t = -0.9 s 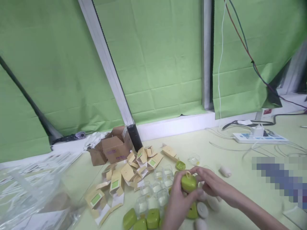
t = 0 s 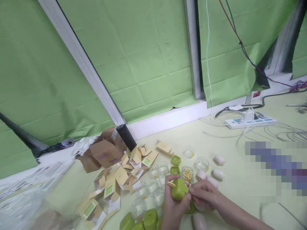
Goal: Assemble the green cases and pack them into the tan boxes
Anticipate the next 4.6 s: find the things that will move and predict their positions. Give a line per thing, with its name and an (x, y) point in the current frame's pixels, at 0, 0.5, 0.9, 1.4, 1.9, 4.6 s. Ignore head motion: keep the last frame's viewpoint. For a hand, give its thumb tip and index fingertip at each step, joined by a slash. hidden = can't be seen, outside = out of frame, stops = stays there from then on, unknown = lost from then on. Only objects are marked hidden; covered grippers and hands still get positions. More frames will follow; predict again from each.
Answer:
green case shell: (179, 190) (192, 185) (193, 189) (191, 200) (198, 213) hidden
white cylindrical insert: hidden (202, 192) (229, 178) (230, 183) stops
small red screwdriver: hidden hidden hidden hidden (210, 217) (195, 153)
left hand: (190, 194)/(177, 180) (201, 193)/(185, 172) (190, 189)/(186, 174) (193, 213)/(192, 189) (202, 229)/(199, 199) unknown
right hand: (188, 188)/(201, 208) (198, 189)/(193, 185) (226, 180)/(225, 170) (191, 208)/(203, 216) (198, 222)/(203, 222) (227, 149)/(227, 146)

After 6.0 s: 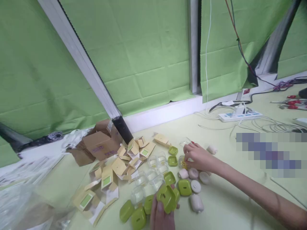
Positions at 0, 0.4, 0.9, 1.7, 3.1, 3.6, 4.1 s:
green case shell: (167, 199) (173, 158) (169, 163) (174, 161) (191, 146) (206, 142) (206, 142)
green case shell: (185, 187) (185, 187) (185, 187) (185, 187) (185, 187) (185, 187) (180, 180)
left hand: (159, 196)/(164, 189) (168, 157)/(174, 158) (165, 160)/(169, 160) (175, 164)/(175, 162) (172, 164)/(168, 164) (171, 167)/(172, 166) (190, 184)/(180, 162)
right hand: (188, 160)/(189, 163) (184, 161)/(186, 161) (186, 151)/(188, 154) (178, 162)/(176, 163) (191, 153)/(186, 145) (191, 158)/(189, 159) (185, 162)/(183, 166)

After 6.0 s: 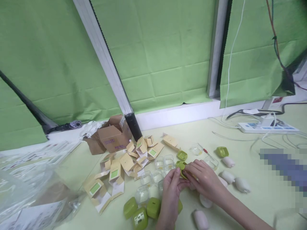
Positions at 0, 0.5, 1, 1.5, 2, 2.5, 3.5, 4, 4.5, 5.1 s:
green case shell: (183, 171) (187, 169) (191, 175) (241, 155) (239, 158) stops
green case shell: hidden hidden hidden hidden (184, 184) (184, 184) (191, 170) (194, 175) (197, 185) (251, 167)
left hand: (181, 168)/(184, 171) (185, 173)/(184, 173) (187, 179)/(182, 179) (179, 172)/(179, 170) (183, 187)/(187, 180) (179, 181)/(182, 179) (187, 173)/(188, 169) (190, 176)/(191, 178) (195, 183)/(189, 183) (177, 174)/(179, 178)
right hand: (187, 171)/(185, 176) (190, 168)/(186, 169) (188, 188)/(183, 170) (236, 151)/(240, 145) (193, 169)/(194, 172) (196, 160)/(195, 159) (193, 170)/(191, 174) (194, 172)/(193, 177) (203, 200)/(190, 179) (249, 167)/(252, 162)

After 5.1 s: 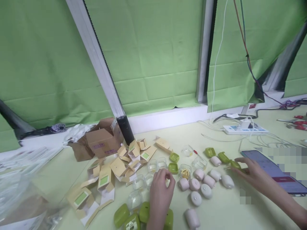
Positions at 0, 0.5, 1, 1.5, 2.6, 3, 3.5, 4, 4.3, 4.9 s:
green case shell: (173, 168) (175, 168) (175, 159) (175, 174) (181, 169) (182, 177) (199, 189) (230, 183) (246, 180) (246, 180)
green case shell: (174, 157) (174, 157) (174, 157) (174, 157) (174, 157) (174, 157) (174, 157) (174, 157) (175, 158) (171, 166)
left hand: (170, 176)/(172, 180) (170, 179)/(176, 168) (175, 163)/(175, 163) (170, 171)/(167, 165) (176, 172)/(177, 169) (183, 178)/(180, 179) (193, 185)/(188, 185) (174, 173)/(177, 170) (179, 150)/(178, 147) (167, 160)/(169, 161)
right hand: (233, 165)/(236, 160) (186, 171)/(183, 173) (186, 156)/(185, 157) (181, 167)/(179, 169) (183, 168)/(181, 174) (189, 183)/(185, 172) (208, 197)/(196, 176) unknown

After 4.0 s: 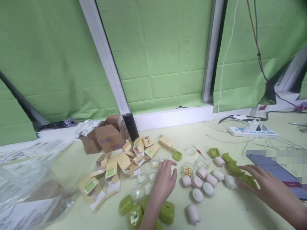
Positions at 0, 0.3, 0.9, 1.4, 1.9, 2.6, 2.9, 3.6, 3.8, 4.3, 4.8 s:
green case shell: (231, 183) (248, 181) stops
green case shell: (177, 156) (178, 156) (173, 163) (177, 163) (184, 162) (181, 162) (185, 164) (205, 157) (225, 136) (225, 149) (225, 149)
green case shell: (158, 226) (158, 226) (158, 226) (158, 226) (158, 226) (158, 226) (158, 226) (158, 226) (158, 226) (153, 225) (149, 225)
left hand: (176, 170)/(179, 167) (182, 149)/(181, 145) (170, 156)/(171, 158) (178, 165)/(172, 152) (183, 168)/(178, 158) (180, 163)/(181, 159) (181, 165)/(181, 162) (187, 172)/(184, 170) (173, 168)/(169, 164) unknown

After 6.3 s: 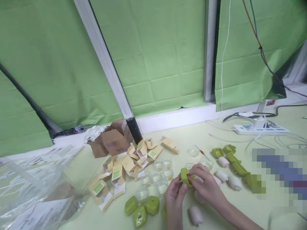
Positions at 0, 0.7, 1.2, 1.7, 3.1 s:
green case shell: (186, 177) (185, 176) (185, 176) (186, 177) (190, 190)
left hand: (185, 184)/(183, 175) (182, 183)/(181, 175) (183, 182)/(183, 177) (184, 182)/(184, 178) (189, 190)/(188, 190)
right hand: (189, 176)/(186, 179) (186, 177)/(185, 182) (187, 178)/(183, 181) (186, 177)/(183, 181) (193, 205)/(182, 168)

